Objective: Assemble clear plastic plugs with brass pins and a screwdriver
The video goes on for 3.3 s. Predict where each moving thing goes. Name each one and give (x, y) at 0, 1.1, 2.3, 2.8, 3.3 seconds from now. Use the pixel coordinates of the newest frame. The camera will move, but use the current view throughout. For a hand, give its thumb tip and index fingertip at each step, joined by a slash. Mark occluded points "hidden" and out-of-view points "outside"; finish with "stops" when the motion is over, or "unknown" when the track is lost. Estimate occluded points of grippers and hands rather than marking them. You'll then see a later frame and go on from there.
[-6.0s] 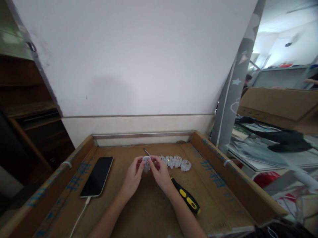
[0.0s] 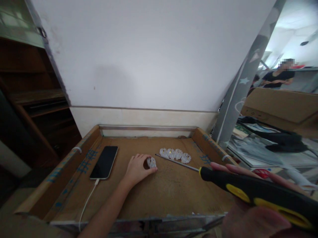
clear plastic plug: (152, 163) (153, 161) (155, 163) (155, 162) (160, 162)
black and yellow screwdriver: (221, 178) (210, 176) (168, 124) (165, 124) (171, 123)
left hand: (156, 168)/(151, 158) (154, 169)/(154, 155) (156, 168)/(155, 155) (156, 167)/(157, 155) (112, 160)/(107, 148)
right hand: (265, 202)/(264, 171) (245, 196)/(253, 170) (172, 99)/(167, 101) (159, 95)/(164, 104) (172, 93)/(164, 98)

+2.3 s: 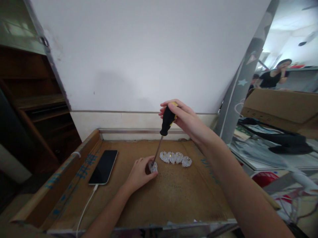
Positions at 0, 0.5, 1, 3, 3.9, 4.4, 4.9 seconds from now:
black and yellow screwdriver: (165, 128) (162, 127) (168, 127) (169, 129) (167, 129) (162, 137) (167, 129)
left hand: (155, 173)/(155, 159) (156, 172)/(156, 159) (111, 165)/(106, 153) (95, 180)/(101, 168) (92, 180)/(102, 168) (155, 168)/(153, 158) (155, 169)/(155, 159)
right hand: (168, 103)/(164, 105) (155, 100)/(161, 108) (169, 97)/(161, 102) (166, 99)/(167, 109) (164, 97)/(166, 108) (155, 92)/(154, 107) (159, 101)/(165, 106)

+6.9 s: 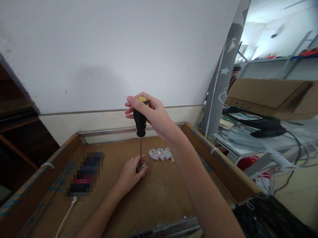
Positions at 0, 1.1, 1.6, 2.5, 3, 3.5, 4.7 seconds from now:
black and yellow screwdriver: (141, 130) (137, 147) (142, 129) (137, 128) stops
right hand: (127, 94)/(133, 104) (116, 99)/(123, 103) (128, 94)/(141, 102) (123, 94)/(127, 103) (121, 95)/(127, 101) (123, 93)/(128, 101) (121, 95)/(123, 104)

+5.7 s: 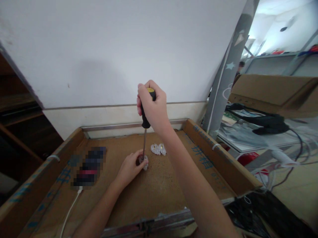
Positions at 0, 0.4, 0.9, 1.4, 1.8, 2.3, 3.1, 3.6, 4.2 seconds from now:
clear plastic plug: (145, 162) (144, 160) (126, 146) stops
black and yellow screwdriver: (146, 123) (154, 126) (167, 149) (167, 149) (174, 133) (171, 150) (175, 131) (163, 137) (161, 142)
clear plastic plug: (155, 149) (155, 149) (155, 149) (158, 149) (151, 163) (176, 182) (150, 166) stops
left hand: (147, 161)/(146, 151) (147, 163)/(146, 151) (127, 147)/(125, 139) (160, 151)/(160, 147) (154, 170)/(153, 155) (173, 189)/(178, 179) (155, 166)/(150, 161) (152, 174)/(152, 163) (152, 173)/(151, 163)
right hand: (137, 82)/(143, 97) (155, 82)/(162, 99) (163, 94)/(166, 110) (167, 94)/(169, 107) (181, 93)/(180, 107) (179, 98)/(179, 114) (186, 90)/(188, 111) (184, 89)/(180, 117) (180, 96)/(177, 121)

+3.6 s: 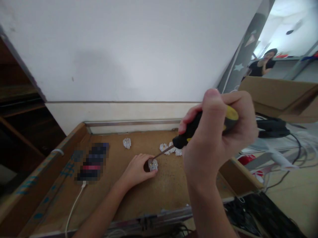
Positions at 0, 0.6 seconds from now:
black and yellow screwdriver: (183, 138) (178, 143)
right hand: (210, 91)/(203, 119) (204, 97)/(196, 122)

